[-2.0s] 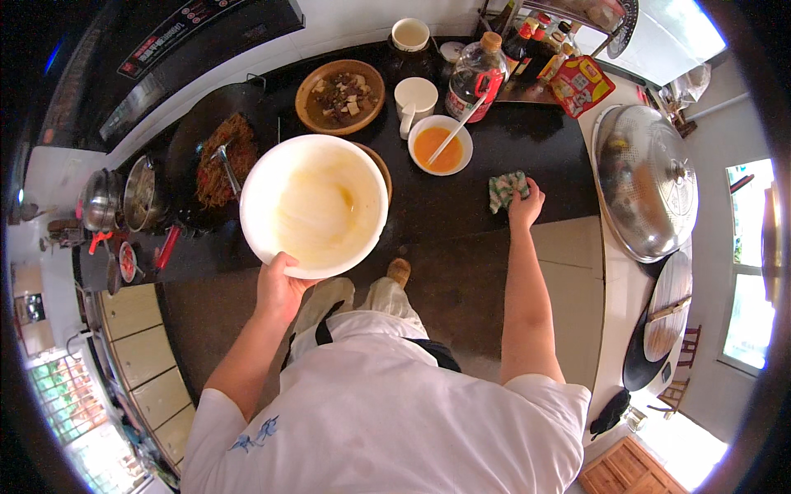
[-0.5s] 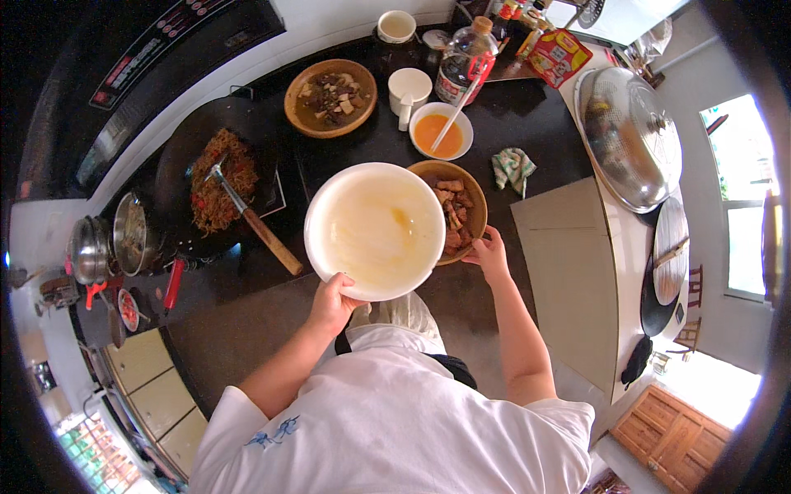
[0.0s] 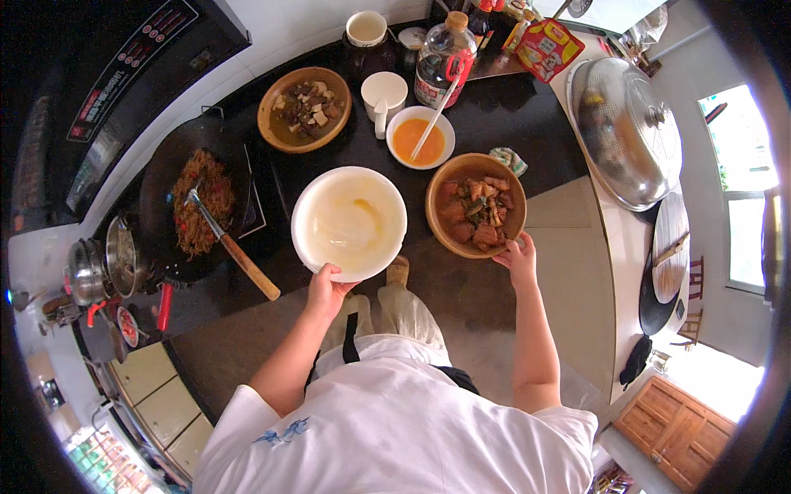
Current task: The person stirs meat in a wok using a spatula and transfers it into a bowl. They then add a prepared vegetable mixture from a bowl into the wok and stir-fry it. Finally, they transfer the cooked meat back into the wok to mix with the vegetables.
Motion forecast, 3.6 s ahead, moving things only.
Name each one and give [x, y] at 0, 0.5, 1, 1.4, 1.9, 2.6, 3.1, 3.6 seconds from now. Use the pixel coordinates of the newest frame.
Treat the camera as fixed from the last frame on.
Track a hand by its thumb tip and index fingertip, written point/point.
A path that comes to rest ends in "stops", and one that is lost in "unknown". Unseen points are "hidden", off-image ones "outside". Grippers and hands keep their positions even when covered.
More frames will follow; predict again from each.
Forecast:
large white bowl: [349, 224] [356, 206] [356, 197] [350, 184] stops
green striped cloth: [508, 161] [508, 161] [508, 161] [543, 143] [515, 223] [429, 211] stops
brown bowl of meat chunks: [476, 205] [499, 167] [497, 149] stops
metal spatula with wooden handle: [227, 241] [227, 241] [227, 241] [227, 241] [227, 241] [227, 241] [193, 241] [182, 261]
black wok of stir-fried vegetables: [198, 201] [198, 201] [198, 201] [198, 201] [198, 201] [198, 201] [199, 198] [218, 183]
left hand: [337, 266]/[342, 252] [344, 251]/[346, 239] [342, 243]/[345, 233] [335, 230]/[339, 224] [337, 245]/[344, 246] [301, 318]/[308, 311] [170, 297]/[158, 288] [189, 287]/[182, 277]
right hand: [510, 236]/[513, 229] [529, 203]/[531, 199] [545, 146]/[551, 149] [547, 152]/[556, 148] [522, 218]/[527, 208] [363, 226]/[353, 205] [211, 258]/[195, 259] [203, 289]/[189, 285]

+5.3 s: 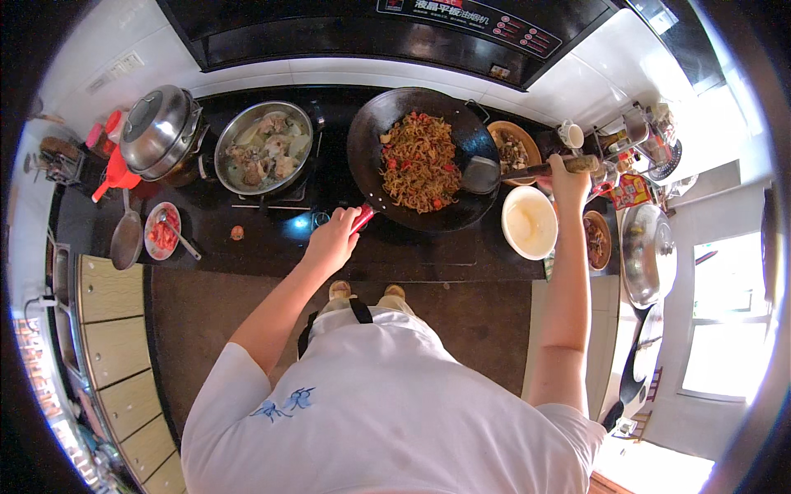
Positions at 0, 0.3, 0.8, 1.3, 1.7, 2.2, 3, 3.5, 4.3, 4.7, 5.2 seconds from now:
metal spatula with wooden handle: [529, 172] [479, 174] [466, 215] [461, 201] [436, 213] [437, 209] [513, 169] [465, 203] [438, 199] [444, 199] [488, 203]
right hand: [552, 157]/[552, 160] [503, 177]/[497, 177] [485, 255]/[482, 243] [464, 225]/[463, 216] [436, 252]/[437, 239] [437, 248]/[436, 233] [536, 157]/[535, 165] [472, 233]/[472, 226] [440, 235]/[435, 220] [442, 246]/[442, 235] [526, 234]/[521, 231]

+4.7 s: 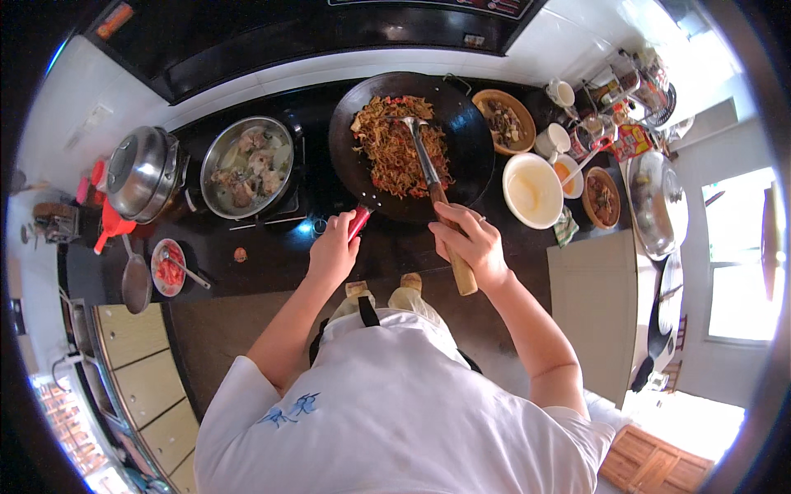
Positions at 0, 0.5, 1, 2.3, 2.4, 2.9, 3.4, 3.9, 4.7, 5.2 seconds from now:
brown bowl of meat chunks: [601, 198] [601, 198] [601, 198] [607, 222] [604, 222] [563, 229] [531, 232] [511, 240] [483, 235] [470, 249]
metal spatula with wooden handle: [435, 189] [484, 183] [611, 237] [637, 230] [632, 229] [605, 207] [570, 200] [550, 196] [548, 173] [515, 125]
left hand: [357, 240]/[352, 215] [358, 241]/[352, 217] [519, 241]/[525, 234] [576, 236]/[565, 217] [569, 239]/[559, 218] [521, 267]/[500, 235] [492, 282]/[465, 250] [472, 293]/[447, 260] [454, 287]/[426, 257] [446, 300]/[417, 275]
right hand: [441, 237]/[439, 227] [528, 210]/[522, 206] [631, 273]/[627, 273] [673, 239]/[669, 242] [669, 231]/[667, 236] [647, 187]/[646, 195] [616, 169]/[615, 177] [593, 159]/[590, 166] [609, 142]/[603, 144] [566, 122]/[562, 120]

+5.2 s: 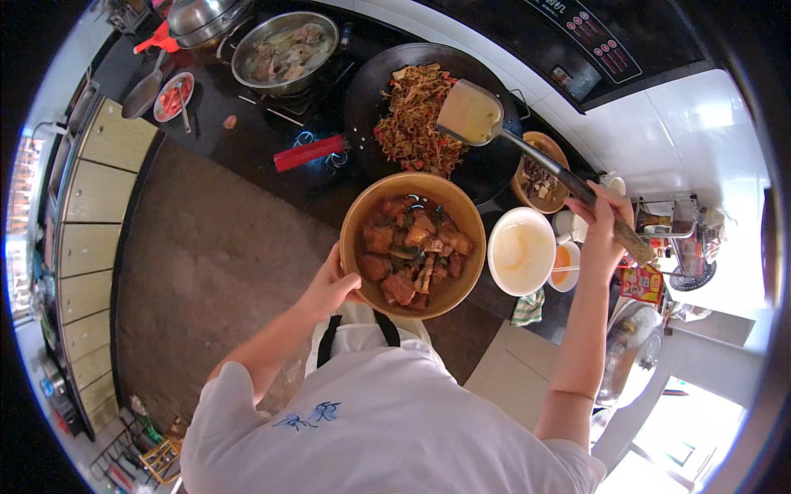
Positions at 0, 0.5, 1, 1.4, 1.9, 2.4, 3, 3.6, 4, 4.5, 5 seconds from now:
brown bowl of meat chunks: [413, 245] [410, 251] [410, 245] [411, 241] [414, 241] [410, 247] [406, 242] [407, 237] [400, 239] [395, 244] [392, 235]
metal spatula with wooden handle: [546, 163] [518, 144] [545, 167] [570, 184] [517, 233] [511, 228] [507, 225] [518, 207] [514, 165] [492, 102] [535, 161]
left hand: [360, 278]/[354, 237] [357, 287]/[351, 245] [362, 282]/[358, 243] [358, 273]/[353, 229] [357, 267]/[356, 220] [351, 277]/[350, 228] [350, 274]/[344, 227] [353, 270]/[347, 225] [347, 273]/[340, 230] [342, 280]/[335, 237] [339, 270]/[336, 230]
right hand: [599, 197]/[597, 193] [534, 176]/[539, 175] [563, 227]/[564, 222] [608, 252]/[609, 242] [606, 232]/[590, 232] [589, 211]/[576, 215] [581, 215]/[569, 216] [606, 210]/[591, 208] [597, 179]/[584, 174] [528, 115]/[523, 111] [555, 198]/[555, 192]

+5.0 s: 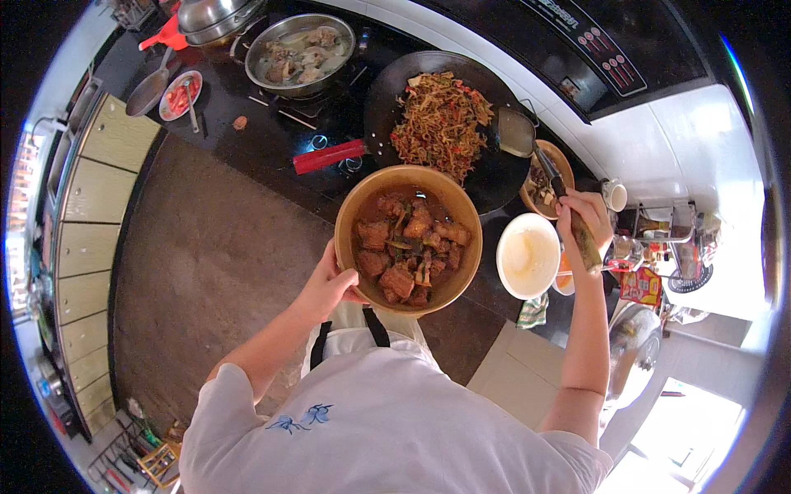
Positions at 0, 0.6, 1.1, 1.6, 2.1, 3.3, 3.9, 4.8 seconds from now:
brown bowl of meat chunks: [409, 240] [427, 232] [428, 219] [418, 224] [409, 233] [423, 262] [482, 285] [566, 313]
metal spatula with wooden handle: [548, 170] [571, 196] [523, 221] [512, 215] [506, 217] [528, 181] [548, 206] [532, 249]
left hand: [357, 274]/[352, 234] [368, 265]/[363, 222] [366, 252]/[363, 210] [356, 258]/[351, 214] [351, 266]/[342, 221] [358, 294]/[355, 249] [419, 296]/[421, 259] [527, 319]/[524, 293]
right hand: [566, 206]/[566, 200] [616, 229]/[608, 224] [603, 228]/[589, 228] [583, 204]/[572, 207] [572, 205]/[563, 205] [583, 190]/[575, 185] [540, 261]/[540, 247] [512, 295]/[519, 287]

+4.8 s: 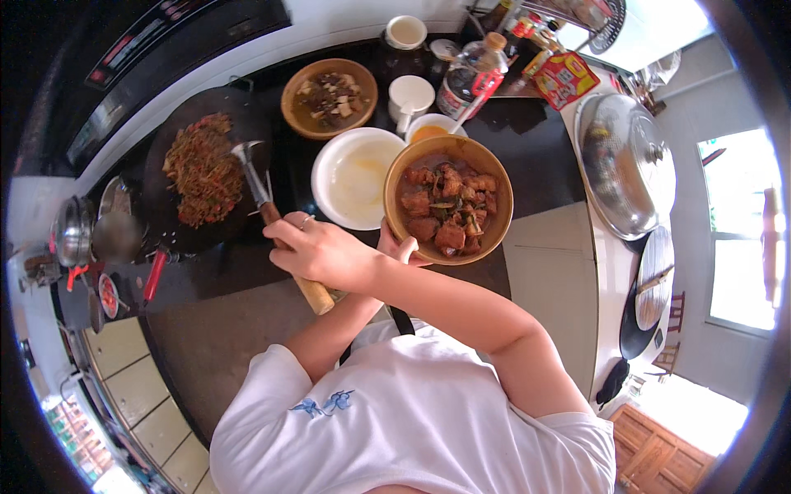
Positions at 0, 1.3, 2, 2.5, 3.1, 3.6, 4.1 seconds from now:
brown bowl of meat chunks: [447, 200] [510, 163] [502, 161] stops
metal spatula with wooden handle: [267, 210] [273, 200] [246, 155] [247, 144] [161, 270] [193, 206] [185, 224]
left hand: [416, 240]/[401, 213] [489, 191]/[472, 170] [350, 260]/[354, 244] [172, 270]/[174, 256] [178, 260]/[165, 244] [174, 265]/[164, 252] [179, 265]/[169, 248]
right hand: [296, 263]/[287, 254] [308, 249]/[300, 241] [263, 164]/[257, 155] [260, 126]/[264, 123] [190, 316]/[173, 304] [214, 238]/[195, 229] [205, 256]/[186, 249]

